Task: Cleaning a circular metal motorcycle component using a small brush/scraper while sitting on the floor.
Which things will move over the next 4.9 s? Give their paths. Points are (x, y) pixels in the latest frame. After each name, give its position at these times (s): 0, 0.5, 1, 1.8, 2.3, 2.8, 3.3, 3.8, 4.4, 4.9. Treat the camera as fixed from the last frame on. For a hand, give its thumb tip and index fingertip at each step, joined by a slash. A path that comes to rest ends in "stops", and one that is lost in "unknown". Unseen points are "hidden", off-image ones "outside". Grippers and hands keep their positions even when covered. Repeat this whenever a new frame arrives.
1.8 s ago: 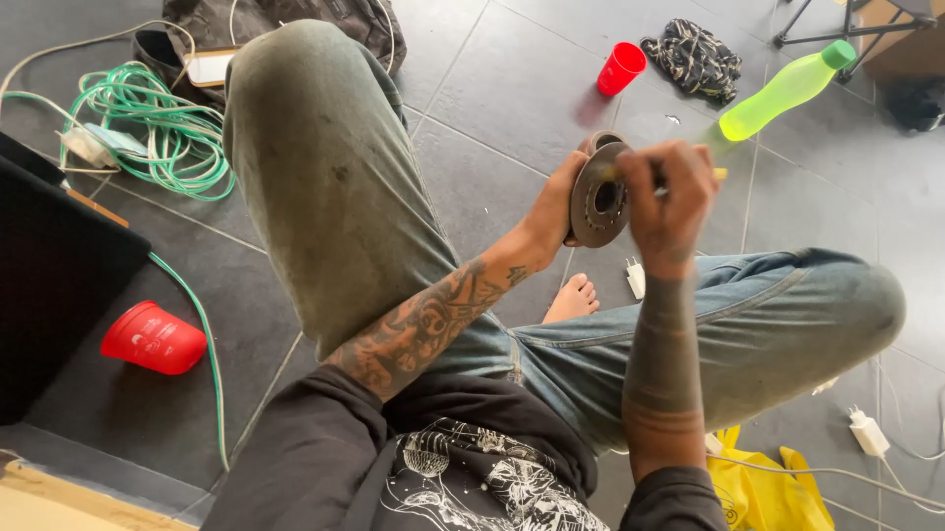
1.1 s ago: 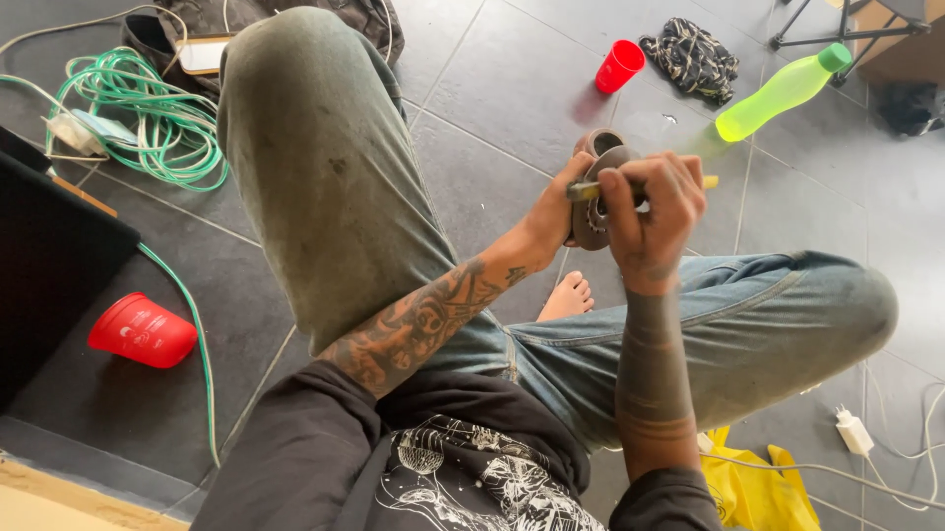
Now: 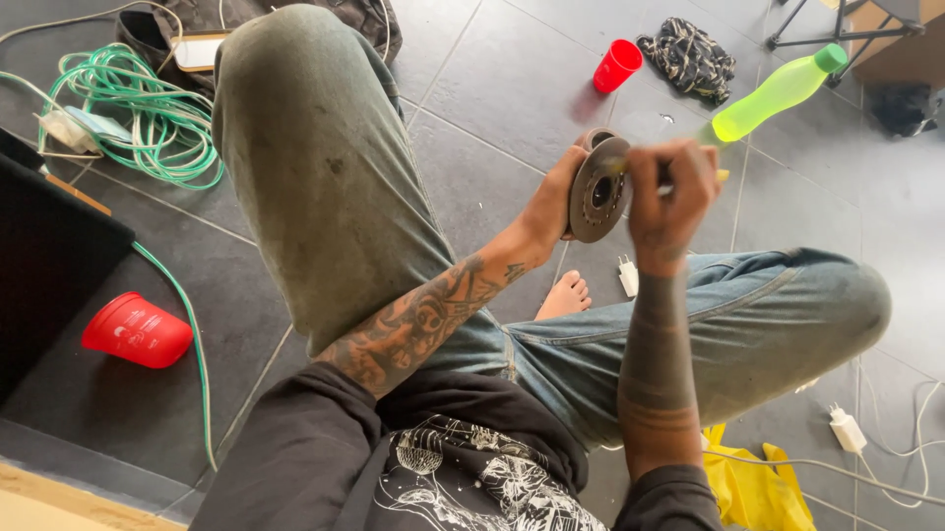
round perforated metal pulley: (598, 192) (599, 191) (617, 184) (583, 191) (577, 189) (559, 183) (590, 187) (596, 181) stops
small yellow wire brush: (664, 173) (642, 188) (683, 170) (695, 177) (683, 180) (652, 190) (698, 168) (680, 175) (691, 170) (660, 181)
left hand: (607, 151)/(597, 188) (605, 145)/(597, 188) (605, 156)/(620, 164) (567, 159)/(581, 203) (567, 151)/(576, 188) (542, 155)/(556, 182) (586, 163)/(624, 157) (572, 161)/(602, 172) (585, 164)/(622, 154) (570, 157)/(612, 173)
right hand: (634, 143)/(644, 171) (597, 171)/(613, 191) (653, 142)/(657, 165) (662, 150)/(665, 165) (643, 158)/(650, 170) (607, 178)/(618, 187) (670, 148)/(664, 164) (647, 158)/(645, 168) (667, 146)/(662, 164) (629, 167)/(628, 175)

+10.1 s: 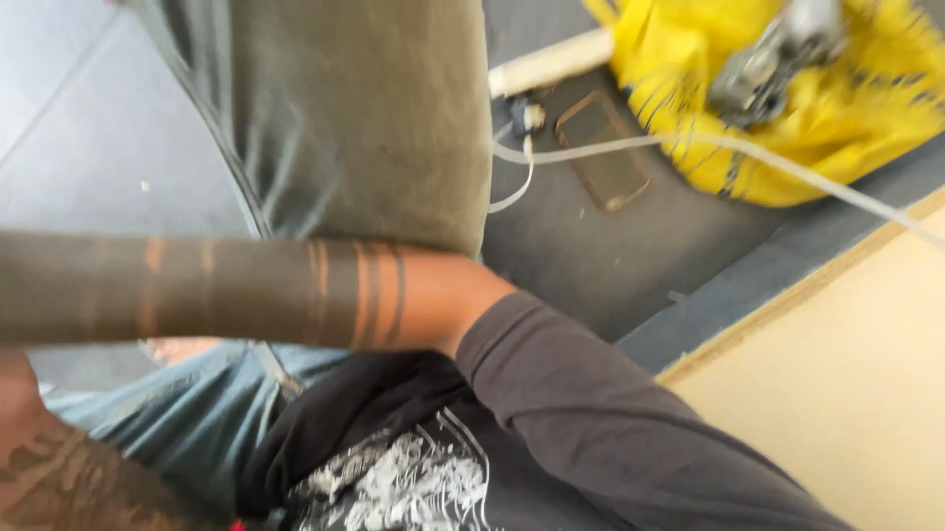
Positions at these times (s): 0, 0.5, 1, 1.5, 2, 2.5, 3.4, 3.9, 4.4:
round perforated metal pulley: hidden outside outside (131, 373) (112, 348) (105, 337) (89, 338) (174, 327) (149, 352)
small yellow wire brush: hidden hidden outside (76, 335) (99, 280) (108, 518) (181, 340) (234, 343) (218, 363)

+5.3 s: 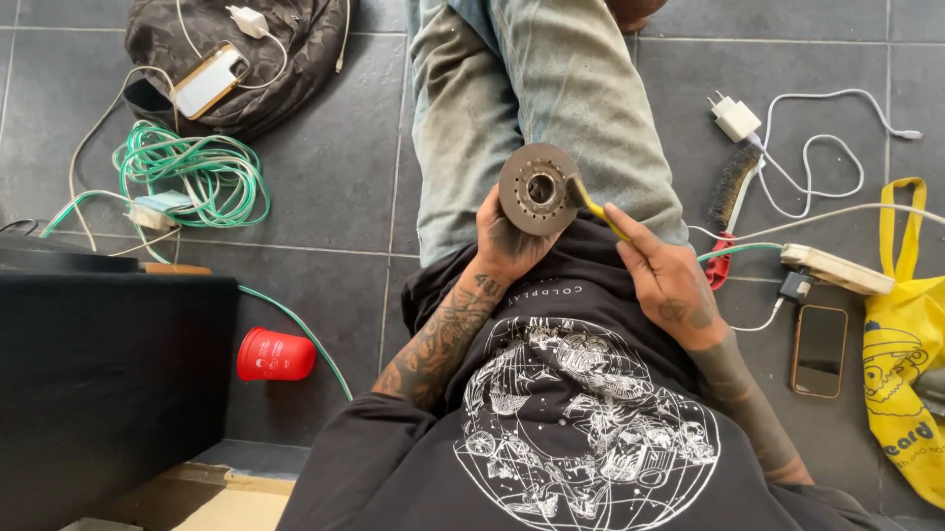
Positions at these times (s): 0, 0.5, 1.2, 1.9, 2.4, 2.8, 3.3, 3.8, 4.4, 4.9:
round perforated metal pulley: (539, 190) (540, 189) (535, 181) (542, 188) (558, 202) (562, 208) (537, 199) (557, 207) (532, 198) (538, 203)
small yellow wire brush: (605, 218) (606, 223) (593, 225) (583, 238) (583, 200) (588, 195) (588, 245) (594, 197) (598, 235) (559, 232)
left hand: (514, 175)/(540, 176) (516, 176)/(541, 172) (513, 168)/(540, 167) (518, 168)/(547, 172) (534, 177)/(560, 185) (539, 185)/(562, 186) (517, 180)/(529, 194) (533, 181)/(550, 183) (506, 175)/(531, 175) (506, 188)/(528, 184)
right hand: (622, 256)/(601, 216) (619, 255)/(596, 214) (611, 263)/(591, 223) (603, 273)/(585, 235) (606, 232)/(591, 192) (607, 234)/(595, 192) (614, 276)/(594, 238) (617, 234)/(602, 194) (622, 266)/(606, 228) (581, 265)/(564, 227)

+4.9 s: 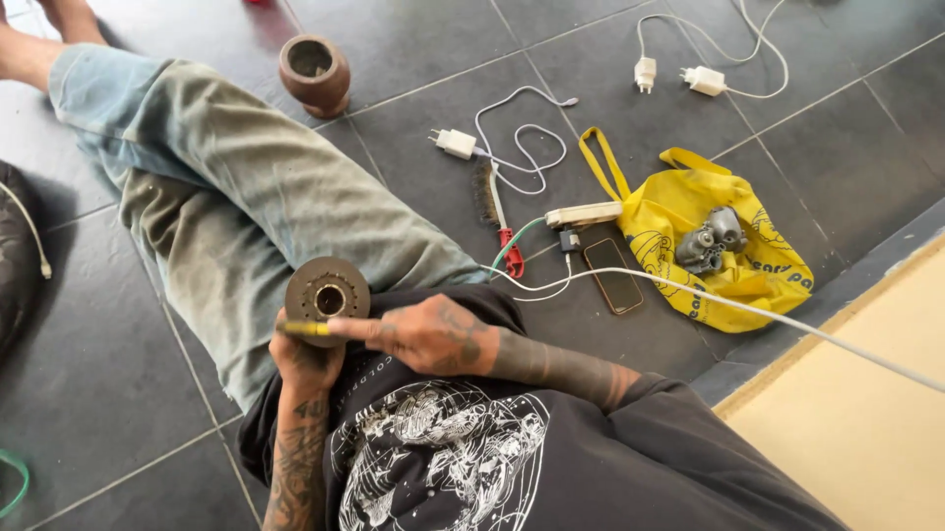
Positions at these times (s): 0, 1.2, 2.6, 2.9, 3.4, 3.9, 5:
round perforated metal pulley: (328, 299) (295, 304) (326, 289) (337, 283) (352, 288) (346, 288) (345, 268)
small yellow wire brush: (332, 329) (354, 344) (382, 304) (411, 267) (397, 288) (398, 299) (424, 280)
left hand: (288, 304)/(308, 288) (270, 304)/(295, 280) (293, 295)/(311, 284) (302, 284)/(322, 269) (312, 274)/(336, 277) (311, 281)/(337, 271) (326, 262)/(351, 259)
right hand: (373, 343)/(333, 323) (389, 354)/(352, 335) (401, 311)/(377, 300) (419, 276)/(410, 269) (399, 288)/(400, 282) (405, 293)/(404, 290) (420, 275)/(422, 269)

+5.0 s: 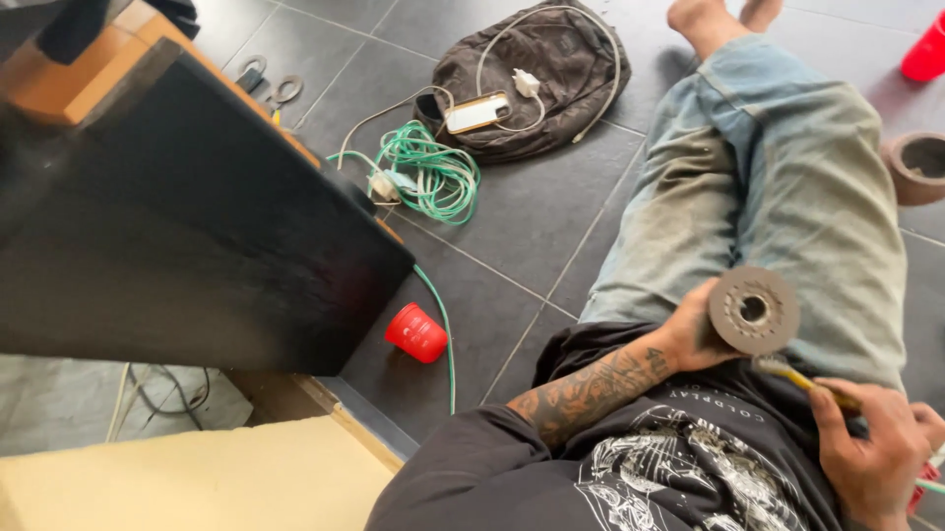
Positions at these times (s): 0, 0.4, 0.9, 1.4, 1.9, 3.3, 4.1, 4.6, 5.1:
round perforated metal pulley: (753, 310) (769, 317) (769, 311) (753, 314) (759, 314) (768, 322) (769, 325) (767, 324) (757, 323)
small yellow wire brush: (820, 391) (845, 372) (841, 372) (835, 379) (846, 376) (811, 380) (792, 351) (820, 337) (834, 326)
left hand: (747, 292)/(767, 310) (752, 286)/(773, 303) (763, 285)/(782, 303) (754, 298)/(767, 317) (756, 295)/(768, 314) (751, 290)/(764, 305) (755, 298)/(778, 305) (752, 294)/(784, 293) (743, 296)/(774, 287)
right hand: (824, 384)/(829, 383) (847, 372)/(855, 375) (840, 376)/(848, 378) (833, 377)/(834, 380) (843, 376)/(846, 374) (827, 382)/(829, 382) (813, 346)/(810, 351) (831, 333)/(825, 340) (828, 332)/(824, 334)

